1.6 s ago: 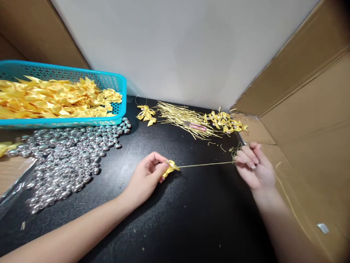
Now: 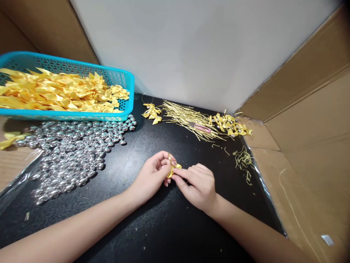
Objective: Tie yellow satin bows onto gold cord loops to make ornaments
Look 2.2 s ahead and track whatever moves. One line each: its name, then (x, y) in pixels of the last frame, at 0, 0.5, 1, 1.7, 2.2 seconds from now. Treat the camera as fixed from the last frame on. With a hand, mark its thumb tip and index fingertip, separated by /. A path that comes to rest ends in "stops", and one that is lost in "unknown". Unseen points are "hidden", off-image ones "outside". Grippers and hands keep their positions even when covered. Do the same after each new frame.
thin gold cord: (172, 160) (167, 160) (168, 157) (174, 160) (198, 165)
right hand: (174, 175)/(172, 173) (175, 177)/(170, 175) (175, 174)/(170, 167) (174, 183)/(175, 183) (225, 146)/(217, 142)

